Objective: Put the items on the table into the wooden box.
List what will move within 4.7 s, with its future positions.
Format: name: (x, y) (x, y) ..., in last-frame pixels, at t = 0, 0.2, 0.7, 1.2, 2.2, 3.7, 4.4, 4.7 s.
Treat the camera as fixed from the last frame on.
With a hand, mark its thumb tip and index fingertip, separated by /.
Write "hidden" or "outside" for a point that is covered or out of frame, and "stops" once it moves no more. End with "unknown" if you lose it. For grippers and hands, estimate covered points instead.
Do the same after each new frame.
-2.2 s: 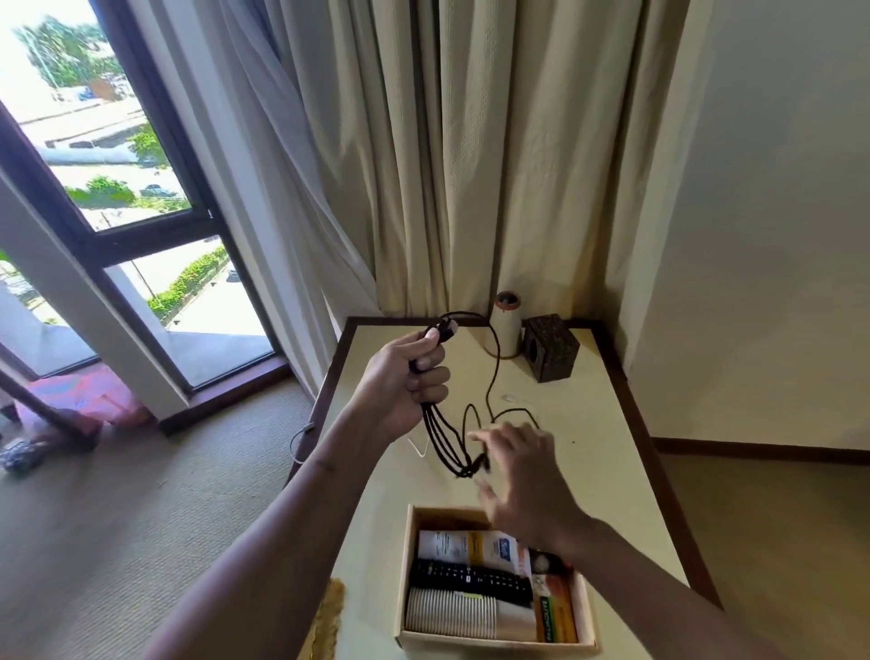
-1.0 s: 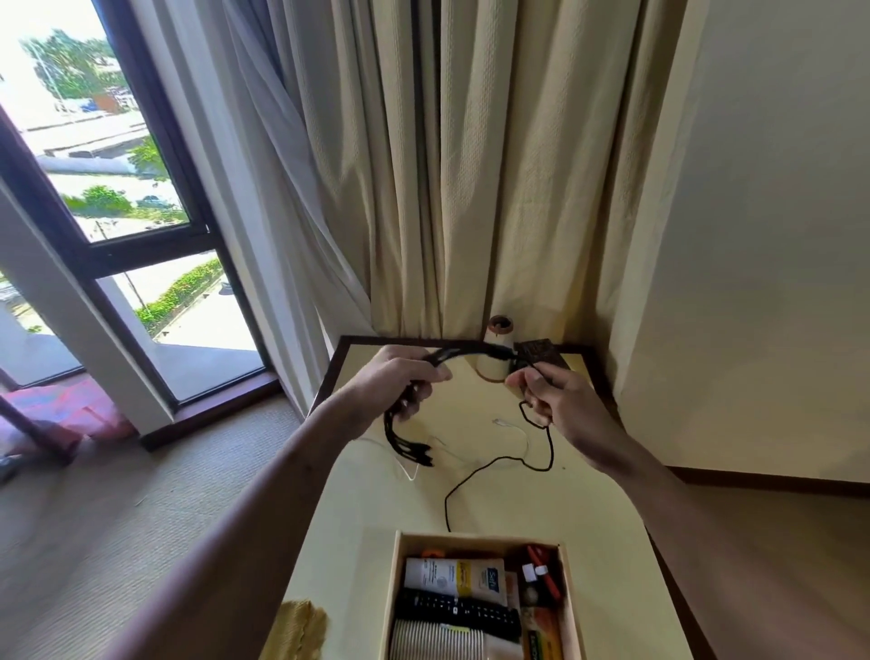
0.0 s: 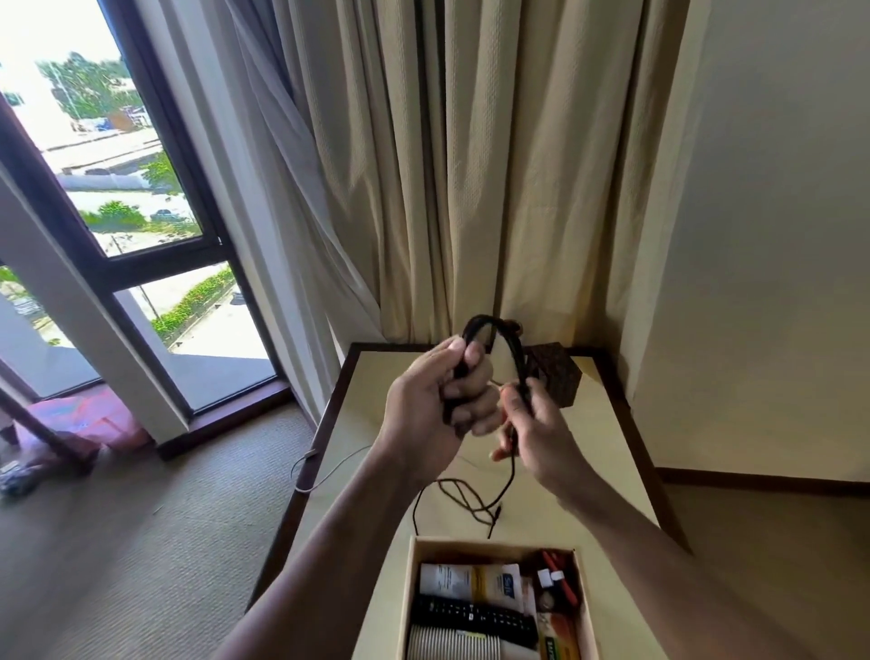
black cable: (489, 340) (485, 354) (470, 408) (469, 402) (454, 284) (475, 373) (477, 348) (462, 405)
left hand: (470, 351)/(477, 372) (483, 341)/(498, 358) (477, 384)/(477, 424) (452, 357)/(449, 402) (436, 227)/(466, 263) (479, 358)/(474, 392) (474, 314)/(484, 347) (486, 364)/(476, 398)
right hand: (506, 389)/(497, 401) (463, 435)/(458, 442) (504, 406)/(497, 410) (503, 397)/(504, 377) (471, 390)/(458, 412) (503, 368)/(496, 364) (465, 418)/(455, 416) (495, 392)/(497, 398)

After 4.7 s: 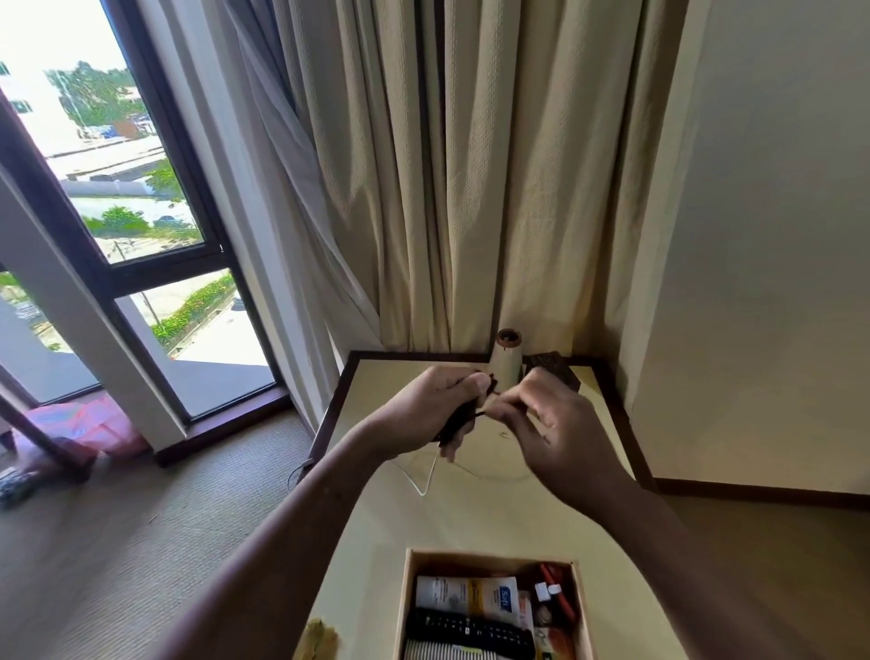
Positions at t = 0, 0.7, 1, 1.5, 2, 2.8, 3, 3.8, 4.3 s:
black cable: (459, 416) (499, 442) (497, 427) (488, 408) (498, 409) (495, 410) (483, 404) (492, 409) (505, 416)
left hand: (483, 376)/(473, 410) (497, 360)/(493, 421) (487, 386)/(489, 408) (465, 365)/(467, 387) (481, 367)/(482, 387) (474, 367)/(478, 394) (459, 362)/(464, 386) (469, 370)/(474, 388) (483, 372)/(490, 396)
right hand: (492, 404)/(494, 410) (504, 360)/(505, 381) (520, 374)/(508, 393) (516, 419)/(502, 413) (526, 410)/(513, 395) (502, 424)/(503, 407) (502, 418)/(504, 414) (518, 420)/(508, 398) (540, 409)/(519, 402)

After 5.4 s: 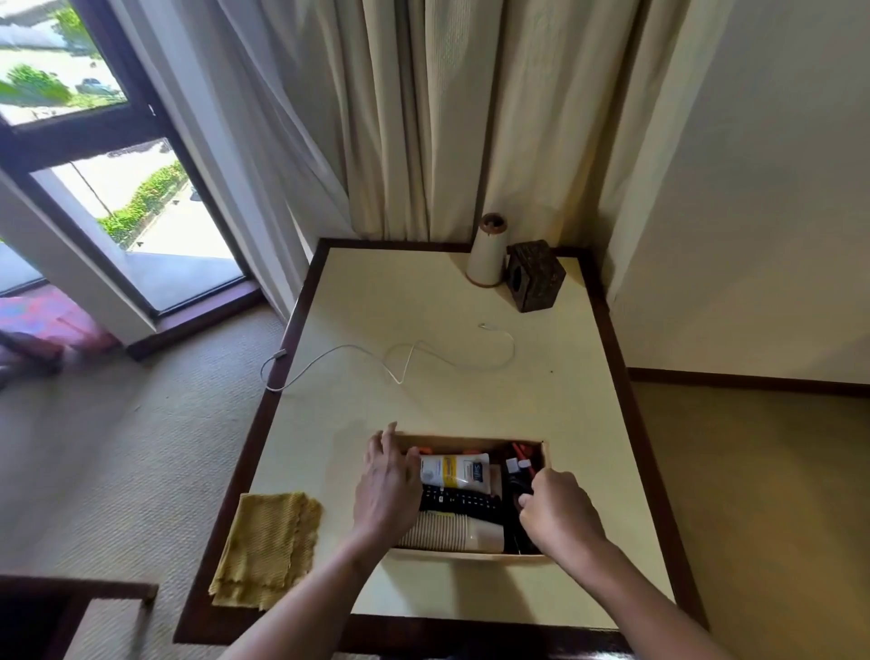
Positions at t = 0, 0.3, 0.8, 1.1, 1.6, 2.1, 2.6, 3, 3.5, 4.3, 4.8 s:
white cable: (402, 374) (402, 374) (402, 374) (402, 374) (402, 374) (402, 374) (399, 377) (445, 348) (455, 381) (485, 205) (514, 244)
left hand: (413, 446)/(394, 419) (415, 449)/(395, 420) (414, 452)/(394, 420) (413, 456)/(394, 421) (412, 440)/(402, 426) (424, 426)/(417, 437) (425, 423)/(418, 437) (441, 403)/(433, 395) (504, 290)/(515, 339) (487, 226)/(495, 257) (504, 260)/(519, 286)
right hand: (533, 499)/(535, 510) (533, 502)/(526, 506) (542, 501)/(537, 506) (551, 510)/(536, 510) (549, 504)/(538, 513) (517, 383)/(510, 387) (507, 380)/(496, 376) (497, 345)/(494, 336) (490, 316)/(485, 303) (489, 295)/(466, 281) (547, 240)/(532, 251)

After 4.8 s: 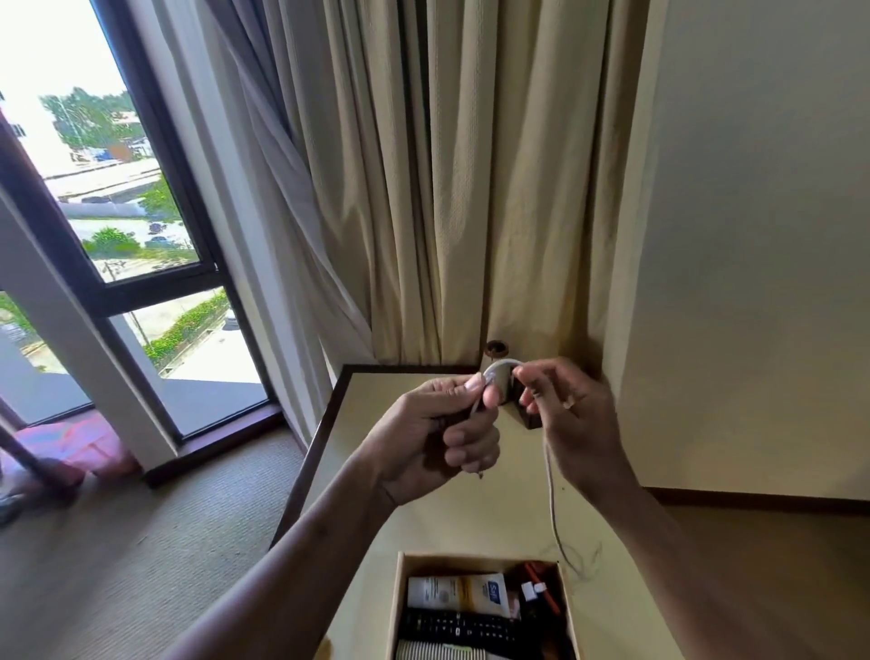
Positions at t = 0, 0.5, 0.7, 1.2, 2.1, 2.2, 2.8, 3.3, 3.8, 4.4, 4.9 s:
white cable: (500, 374) (484, 357) (470, 422) (474, 375) (497, 426) (485, 400) (480, 446) (498, 468) (489, 472) (505, 484) (503, 474)
left hand: (490, 388)/(501, 407) (486, 383)/(478, 405) (479, 405)/(490, 442) (475, 357)/(500, 374) (481, 401)/(490, 439) (468, 374)/(488, 404) (506, 413)/(497, 450) (491, 427)/(508, 451) (470, 458)/(487, 447) (485, 464)/(504, 469) (492, 446)/(504, 444)
right hand: (526, 370)/(515, 379) (482, 435)/(462, 424) (507, 426)/(506, 411) (459, 450)/(449, 466) (511, 423)/(492, 402) (493, 442)/(479, 428) (494, 447)/(502, 440) (505, 433)/(515, 430) (492, 457)/(496, 444) (501, 454)/(516, 426) (516, 464)/(514, 450)

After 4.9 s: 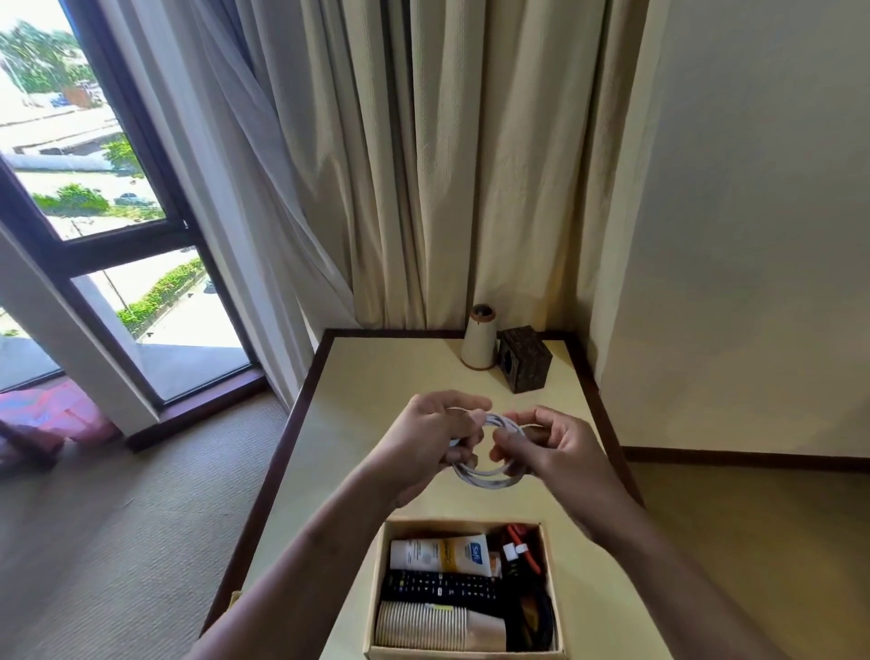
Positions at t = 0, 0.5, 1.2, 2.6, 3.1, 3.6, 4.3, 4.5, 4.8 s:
white cable: (487, 452) (513, 545) (519, 606) (526, 616) (394, 344) stops
wooden box: (465, 591) (465, 591) (465, 591) (465, 591) (467, 586) (460, 548) (371, 353) (367, 345) (369, 343)
left hand: (476, 415)/(489, 413) (488, 510)/(485, 506) (408, 555)/(380, 511) (406, 561)/(380, 512) (387, 564)/(381, 535) (367, 539)/(368, 509) (323, 339)/(330, 333) (325, 331)/(332, 324) (324, 329)/(331, 326)
right hand: (501, 433)/(499, 419) (522, 524)/(522, 526) (542, 591)/(530, 593) (532, 585)/(537, 596) (550, 564)/(542, 545) (538, 522)/(519, 502) (428, 341)/(423, 345) (421, 335)/(411, 334) (418, 328)/(406, 332)

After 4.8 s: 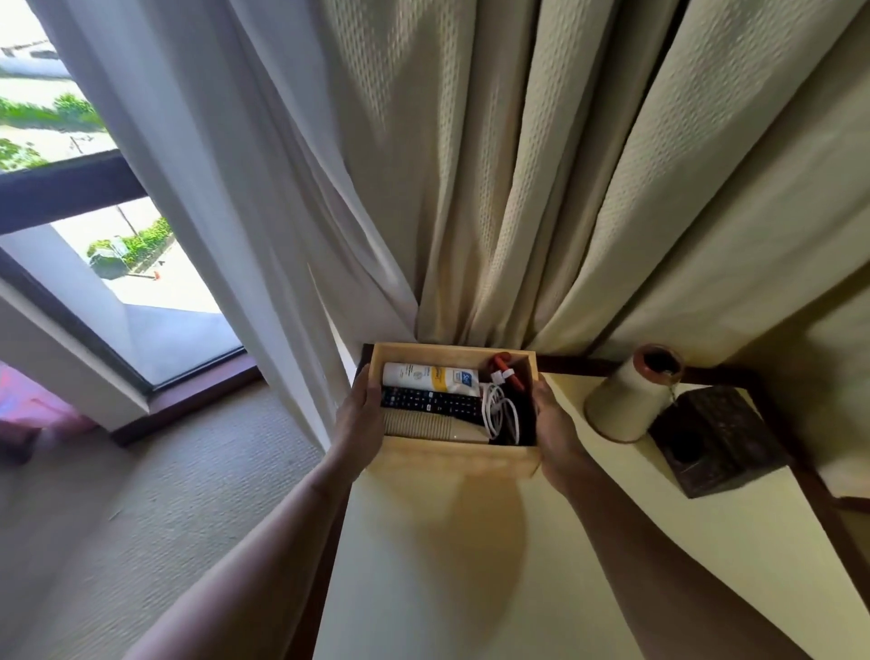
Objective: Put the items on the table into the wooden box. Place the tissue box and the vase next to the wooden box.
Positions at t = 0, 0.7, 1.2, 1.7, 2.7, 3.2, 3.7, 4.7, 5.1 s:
dark brown tissue box: (716, 440) (711, 436) (661, 504) (647, 521) (647, 521) (647, 521) (647, 521) (644, 501) (584, 463)
yellow glue stick: hidden hidden (717, 427) (717, 427) (601, 400) (499, 361) (496, 363) stops
left hand: (373, 373)/(383, 361) (548, 566)/(528, 518) (559, 564)/(532, 509) (560, 564)/(532, 509) (496, 554)/(490, 518) (463, 572)/(454, 516) (460, 574)/(452, 520) (493, 565)/(473, 512) (519, 568)/(494, 510)
right hand: (538, 382)/(511, 381) (711, 459)/(779, 429) (724, 525)/(713, 527) (748, 463)/(737, 459) (616, 403)/(616, 377) (495, 369)/(501, 361) (498, 365)/(494, 359) (652, 514)/(699, 479) (609, 450)/(656, 430)

